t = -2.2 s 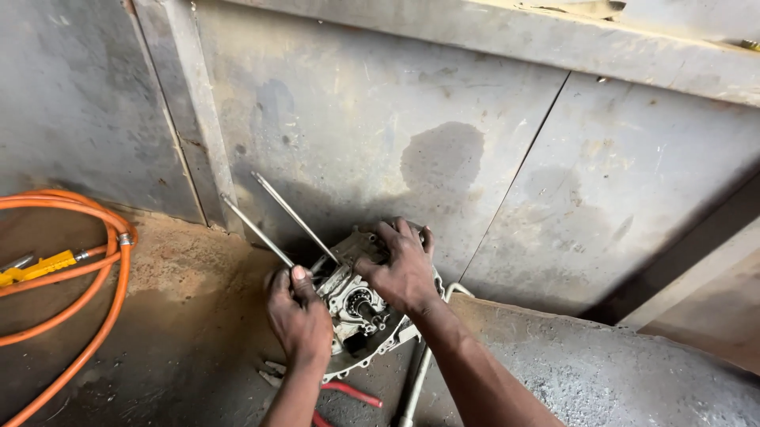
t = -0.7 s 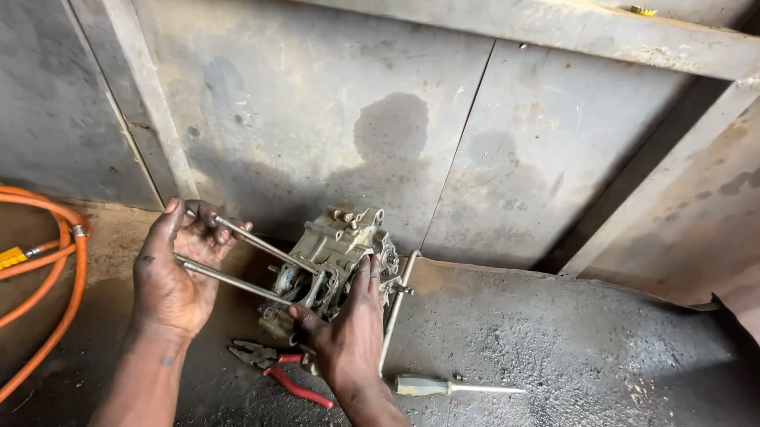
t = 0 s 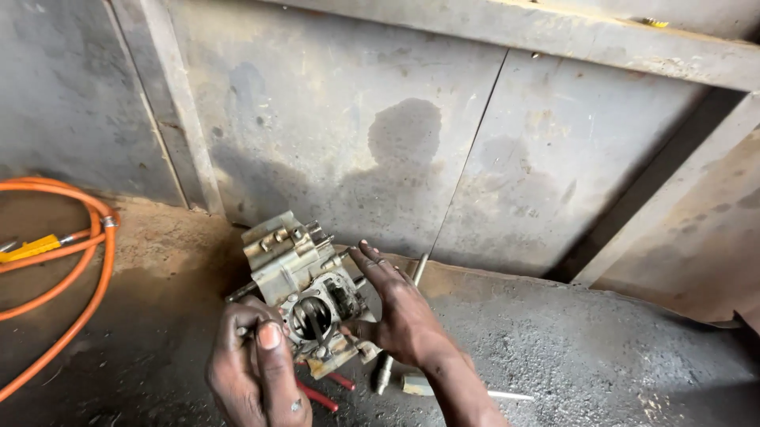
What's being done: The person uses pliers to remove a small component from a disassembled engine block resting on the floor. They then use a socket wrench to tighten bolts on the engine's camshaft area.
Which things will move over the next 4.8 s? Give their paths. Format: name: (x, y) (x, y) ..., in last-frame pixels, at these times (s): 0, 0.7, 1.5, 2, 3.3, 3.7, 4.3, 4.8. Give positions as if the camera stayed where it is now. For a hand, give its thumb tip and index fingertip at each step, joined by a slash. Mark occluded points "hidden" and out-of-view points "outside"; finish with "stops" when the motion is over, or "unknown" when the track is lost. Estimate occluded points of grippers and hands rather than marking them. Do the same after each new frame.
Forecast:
metal engine block with long studs: (306, 291) (349, 285) (347, 258) (343, 268) (331, 284) (339, 265) stops
left hand: (267, 325)/(285, 334) (441, 265)/(426, 226) (477, 226)/(460, 195) (392, 237)/(354, 204) (337, 323)/(333, 344) (329, 286)/(330, 289) (341, 276)/(326, 289) (346, 270)/(327, 295)
right hand: (344, 334)/(350, 243) (382, 289)/(382, 281) (410, 268)/(406, 263) (406, 261)/(416, 232) (405, 223)/(391, 219) (385, 206)/(407, 192) (391, 296)/(391, 280) (392, 288)/(390, 281)

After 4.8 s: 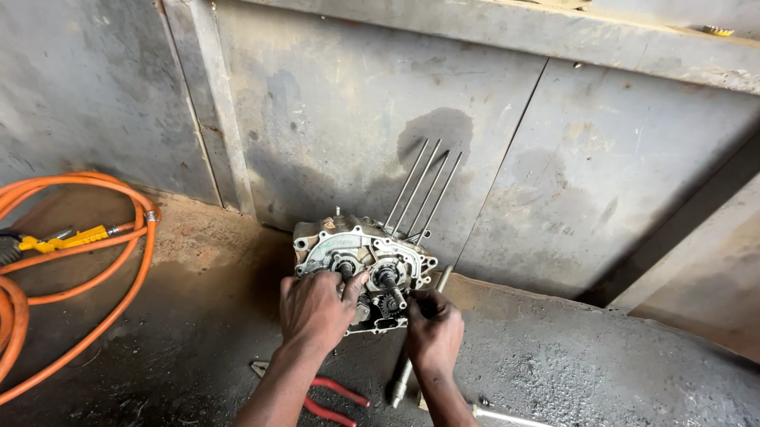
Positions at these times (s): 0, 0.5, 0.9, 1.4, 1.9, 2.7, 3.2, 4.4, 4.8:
L-shaped socket wrench handle: (423, 329) (423, 329) (423, 329) (423, 329) (423, 329) (435, 336) (437, 333) (479, 334) (444, 339)
metal socket: (398, 395) (398, 395) (398, 395) (398, 395) (398, 395) (399, 395) (405, 397) (372, 368) (353, 381)
left hand: (365, 279)/(345, 303) (364, 291)/(346, 295) (364, 283)/(348, 304) (365, 281)/(352, 316) (369, 288)/(345, 320) (370, 286)/(349, 315) (370, 285)/(351, 312) (366, 286)/(352, 310) (366, 292)/(346, 297)
right hand: (411, 301)/(409, 293) (412, 314)/(423, 285) (399, 199)/(465, 178) (384, 196)/(441, 172) (393, 203)/(437, 188) (416, 331)/(424, 334) (420, 326)/(422, 334) (458, 305)/(442, 313) (431, 328)/(424, 328)

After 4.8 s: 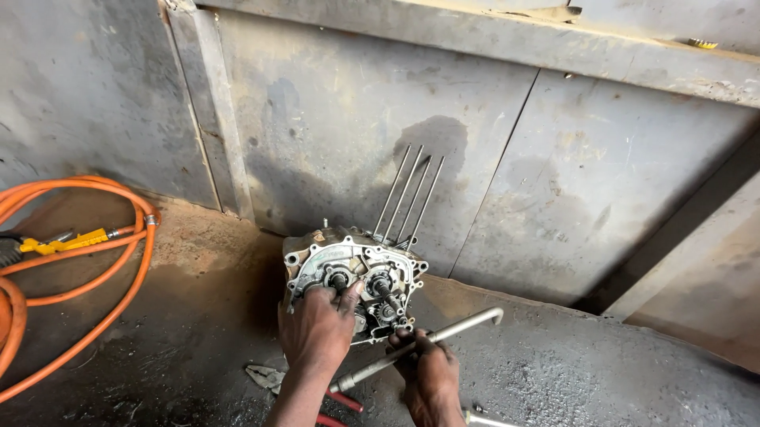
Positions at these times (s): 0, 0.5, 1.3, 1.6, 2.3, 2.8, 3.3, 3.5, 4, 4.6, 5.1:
L-shaped socket wrench handle: (427, 340) (455, 355) (467, 346) (473, 356) (480, 369) (485, 357) (439, 364) (389, 366) (368, 355) (371, 336) (373, 337)
metal socket: (342, 384) hidden hidden hidden hidden hidden hidden hidden (347, 316) (338, 310) (356, 319)
left hand: (357, 296)/(338, 301) (354, 286)/(345, 319) (354, 290)/(346, 311) (350, 278)/(349, 308) (349, 282)/(345, 311) (352, 281)/(345, 308) (357, 281)/(354, 306) (358, 274)/(351, 312) (355, 273)/(352, 309) (348, 282)/(338, 300) (352, 283)/(347, 295)
right hand: (422, 332)/(415, 332) (473, 332)/(459, 355) (479, 308)/(456, 337) (473, 316)/(440, 347) (470, 315)/(437, 360) (473, 308)/(449, 345) (436, 314)/(439, 339) (422, 328)/(397, 387) (367, 324)/(366, 385) (354, 312)/(373, 362) (338, 313)/(365, 351)

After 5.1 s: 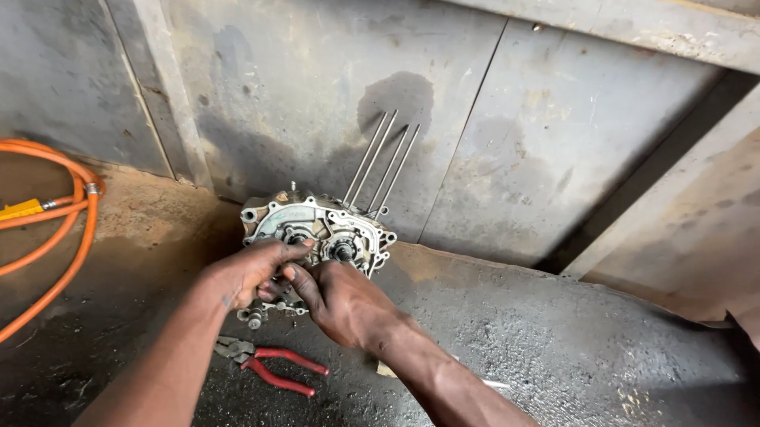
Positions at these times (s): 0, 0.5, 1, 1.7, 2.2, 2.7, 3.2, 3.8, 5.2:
L-shaped socket wrench handle: (327, 297) (427, 271) (437, 232) (416, 224) (409, 212) (423, 233) (389, 211) (380, 198) (397, 203)
metal socket: (311, 280) (330, 289) (350, 298) (337, 289) hidden hidden hidden hidden (340, 267)
left hand: (312, 247)/(308, 259) (314, 240)/(310, 269) (310, 247)/(308, 263) (311, 250)/(315, 268) (339, 277)/(348, 274) (337, 283)/(349, 293) (341, 286)/(355, 290) (356, 278)/(358, 270) (336, 220)/(289, 208)
right hand: (289, 274)/(320, 311) (320, 317)/(354, 314) (354, 328)/(374, 306) (353, 320)/(359, 300) (364, 294)/(379, 291) (484, 144)/(486, 168) (436, 83)/(398, 131) (396, 60)/(388, 117) (431, 80)/(409, 133)

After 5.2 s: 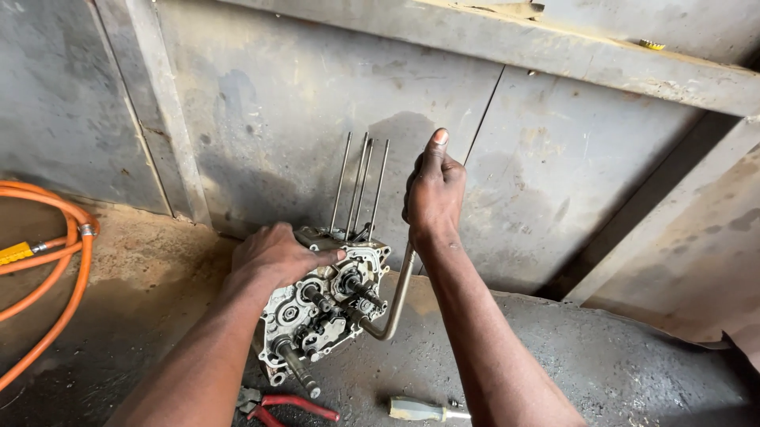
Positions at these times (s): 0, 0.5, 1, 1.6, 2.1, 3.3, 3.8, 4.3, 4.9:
metal engine block with long studs: (321, 302) (321, 302) (321, 301) (318, 301) (319, 304) (316, 286) (245, 295) (241, 319) (240, 317)
L-shaped socket wrench handle: (411, 249) (405, 249) (400, 248) (412, 241) (401, 239) (406, 262) (306, 178) (218, 192) (201, 193)
metal socket: (356, 317) (353, 314) (358, 312) (351, 314) (349, 314) (362, 312) (286, 263) hidden hidden
left hand: (346, 263)/(296, 250) (345, 256)/(294, 252) (345, 254)/(290, 242) (344, 260)/(299, 255) (348, 258)/(299, 256) (339, 285)/(298, 287) (230, 246)/(187, 271) (234, 240)/(191, 253) (235, 246)/(197, 257)
right hand: (441, 131)/(422, 181) (429, 131)/(411, 180) (418, 129)/(402, 184) (433, 195)/(407, 238) (415, 195)/(391, 245) (413, 232)/(397, 278) (294, 143)/(296, 189) (165, 166)/(204, 210) (160, 174)/(199, 221)

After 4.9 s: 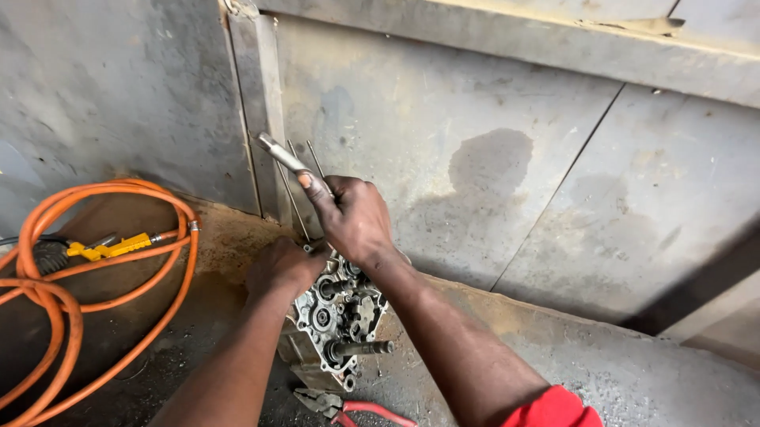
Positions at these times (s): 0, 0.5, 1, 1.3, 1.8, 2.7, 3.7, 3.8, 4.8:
metal engine block with long studs: (335, 318) (337, 325) (337, 309) (333, 318) (341, 315) (336, 312) (338, 310) (338, 310) (335, 302)
L-shaped socket wrench handle: (332, 204) (328, 220) (362, 219) (343, 235) (339, 196) (398, 194) (371, 190) (371, 190) (359, 179)
left hand: (340, 252)/(301, 258) (351, 279)/(305, 269) (347, 271)/(303, 264) (351, 275)/(301, 264) (340, 272)/(295, 259) (339, 265)/(296, 255) stops
right hand: (302, 186)/(327, 230) (296, 206)/(324, 241) (352, 204)/(364, 243) (332, 223)/(351, 259) (317, 172)/(347, 221) (383, 134)/(382, 180) (351, 139)/(351, 186) (351, 140)/(352, 186) (330, 153)/(357, 207)

